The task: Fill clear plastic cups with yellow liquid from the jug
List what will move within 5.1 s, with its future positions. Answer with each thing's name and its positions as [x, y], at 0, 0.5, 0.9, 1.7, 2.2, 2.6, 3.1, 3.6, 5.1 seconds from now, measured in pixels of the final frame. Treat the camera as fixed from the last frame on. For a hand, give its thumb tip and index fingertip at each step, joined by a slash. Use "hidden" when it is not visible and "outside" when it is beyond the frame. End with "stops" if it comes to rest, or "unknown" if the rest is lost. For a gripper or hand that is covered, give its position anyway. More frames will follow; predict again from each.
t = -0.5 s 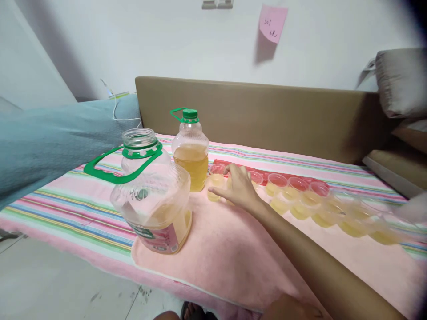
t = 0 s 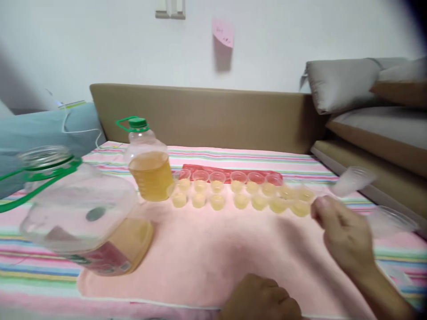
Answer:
clear plastic cup: [390, 221] [390, 221] [390, 221] [392, 220] [368, 214] [283, 235] [282, 237] [284, 239] [334, 215]
clear plastic cup: [386, 223] [386, 223] [386, 223] [387, 223] [361, 217] [276, 235] [276, 238] [278, 240] [258, 227]
left hand: outside/[288, 318] [297, 287]/[316, 294] [308, 285]/[324, 296] [311, 289]/[325, 298] [300, 272]/[313, 269] [290, 267]/[258, 218] [275, 247]/[257, 214] [288, 258]/[261, 216] [270, 236]/[246, 201]
right hand: [323, 201]/[320, 224] [383, 229]/[372, 232] [381, 218]/outside [374, 217]/[426, 222] [379, 220]/outside [284, 244]/[297, 211] [285, 250]/[295, 213] [289, 254]/[301, 214] [357, 223]/[382, 201]

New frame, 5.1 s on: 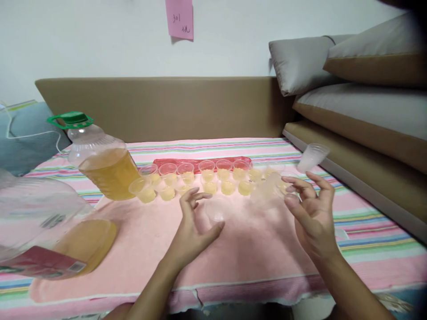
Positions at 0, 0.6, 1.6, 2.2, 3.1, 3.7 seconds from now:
clear plastic cup: [270, 193] [226, 219] hidden hidden [226, 216] [226, 216]
clear plastic cup: [211, 214] [183, 197] [227, 237] [236, 237] [335, 191] [331, 197]
left hand: [220, 220]/[199, 191] [192, 206]/[160, 187] [234, 266]/[192, 213] [237, 264]/[205, 215] [209, 233]/[217, 254] [207, 233]/[216, 248]
right hand: [285, 198]/[309, 175] [222, 222]/[236, 195] [243, 260]/[263, 201] [251, 267]/[269, 203] [327, 183]/[368, 186] [323, 192]/[361, 189]

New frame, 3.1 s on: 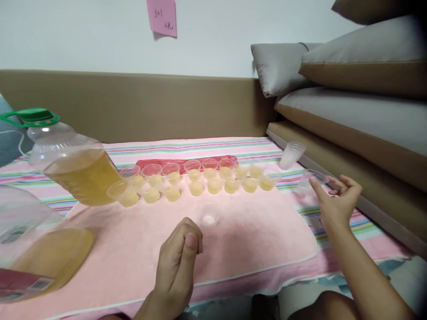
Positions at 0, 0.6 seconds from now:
right hand: [304, 179]/[337, 180] [301, 188]/[332, 183]

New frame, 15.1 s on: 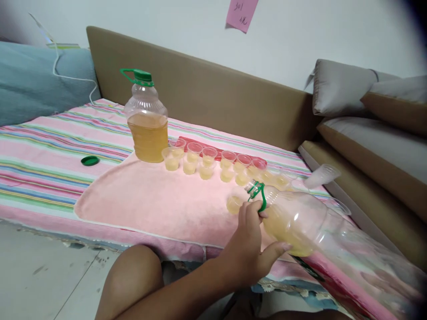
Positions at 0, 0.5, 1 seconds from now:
large open plastic jug with green handle and red label: [320, 233] [297, 226] hidden
left hand: [292, 249]/[268, 206] [297, 132]/[269, 126] unknown

